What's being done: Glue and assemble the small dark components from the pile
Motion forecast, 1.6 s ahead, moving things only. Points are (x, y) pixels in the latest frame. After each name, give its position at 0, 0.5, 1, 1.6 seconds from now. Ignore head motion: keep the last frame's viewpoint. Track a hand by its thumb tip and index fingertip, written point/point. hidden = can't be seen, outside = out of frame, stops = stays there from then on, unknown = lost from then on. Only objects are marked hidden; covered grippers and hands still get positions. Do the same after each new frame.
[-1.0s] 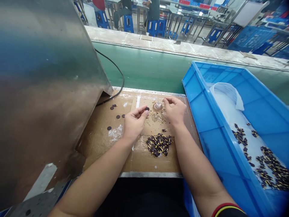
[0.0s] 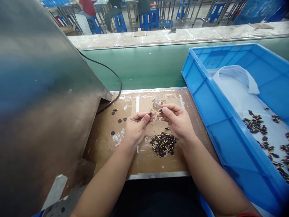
dark round disc: (150, 113) (145, 112) stops
small dark and gold component: (160, 110) (154, 113) (149, 115) (149, 115)
left hand: (150, 116)/(149, 115) (145, 112)/(144, 111) stops
right hand: (162, 109)/(162, 108) (155, 116)/(155, 111) (152, 120)/(150, 115) (153, 120)/(150, 114)

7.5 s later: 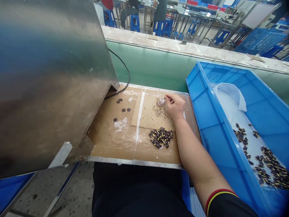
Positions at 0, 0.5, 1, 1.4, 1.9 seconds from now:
dark round disc: hidden hidden (138, 131) (154, 101) (156, 103)
small dark and gold component: (165, 98) (165, 98) (174, 98) (168, 105) (162, 105)
right hand: (167, 97)/(164, 96) (167, 98)/(164, 97) (176, 97)/(176, 96) (171, 102)/(169, 103) (165, 104)/(164, 105)

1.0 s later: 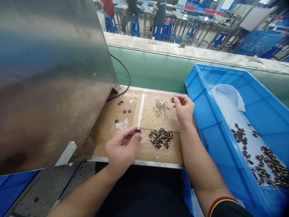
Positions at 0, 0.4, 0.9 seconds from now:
dark round disc: (139, 130) (154, 102) (155, 104)
small dark and gold component: (173, 99) (167, 106) (161, 106)
left hand: (137, 133)/(134, 127) (156, 103)/(154, 102) (156, 108)/(155, 106)
right hand: (175, 98)/(175, 98) (169, 103)/(168, 104) (164, 105)/(163, 106)

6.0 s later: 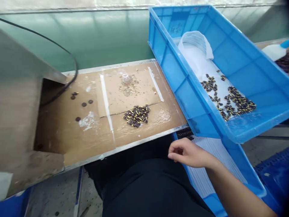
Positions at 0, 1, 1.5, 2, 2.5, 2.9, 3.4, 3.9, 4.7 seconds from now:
dark round disc: hidden hidden hidden hidden (112, 82) (107, 82) (108, 81) (106, 80) (94, 75)
small dark and gold component: hidden hidden (124, 71) (128, 70) (125, 71) (124, 71) (127, 71) (111, 80) (111, 70)
right hand: (169, 153)/(172, 157) (121, 119)/(121, 118) (126, 73)/(124, 71) (128, 68)/(128, 67) (126, 68)/(124, 68) (125, 69)/(123, 69) (129, 69)/(127, 69) (110, 74)/(112, 76) (111, 65)/(112, 66)

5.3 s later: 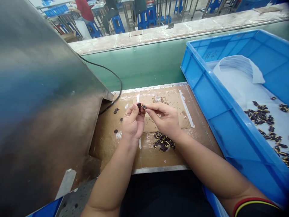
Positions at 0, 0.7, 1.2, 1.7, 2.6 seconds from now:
left hand: (137, 105)/(138, 105) (139, 106)/(139, 106) (142, 106)/(141, 107) (144, 108)/(145, 105) (145, 111)/(146, 108)

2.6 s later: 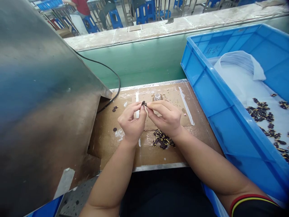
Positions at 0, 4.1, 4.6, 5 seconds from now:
small dark and gold component: hidden hidden (154, 106) (163, 90)
right hand: (150, 109)/(147, 108) (152, 137)/(152, 135) (157, 107)/(156, 104) (164, 89)/(163, 86)

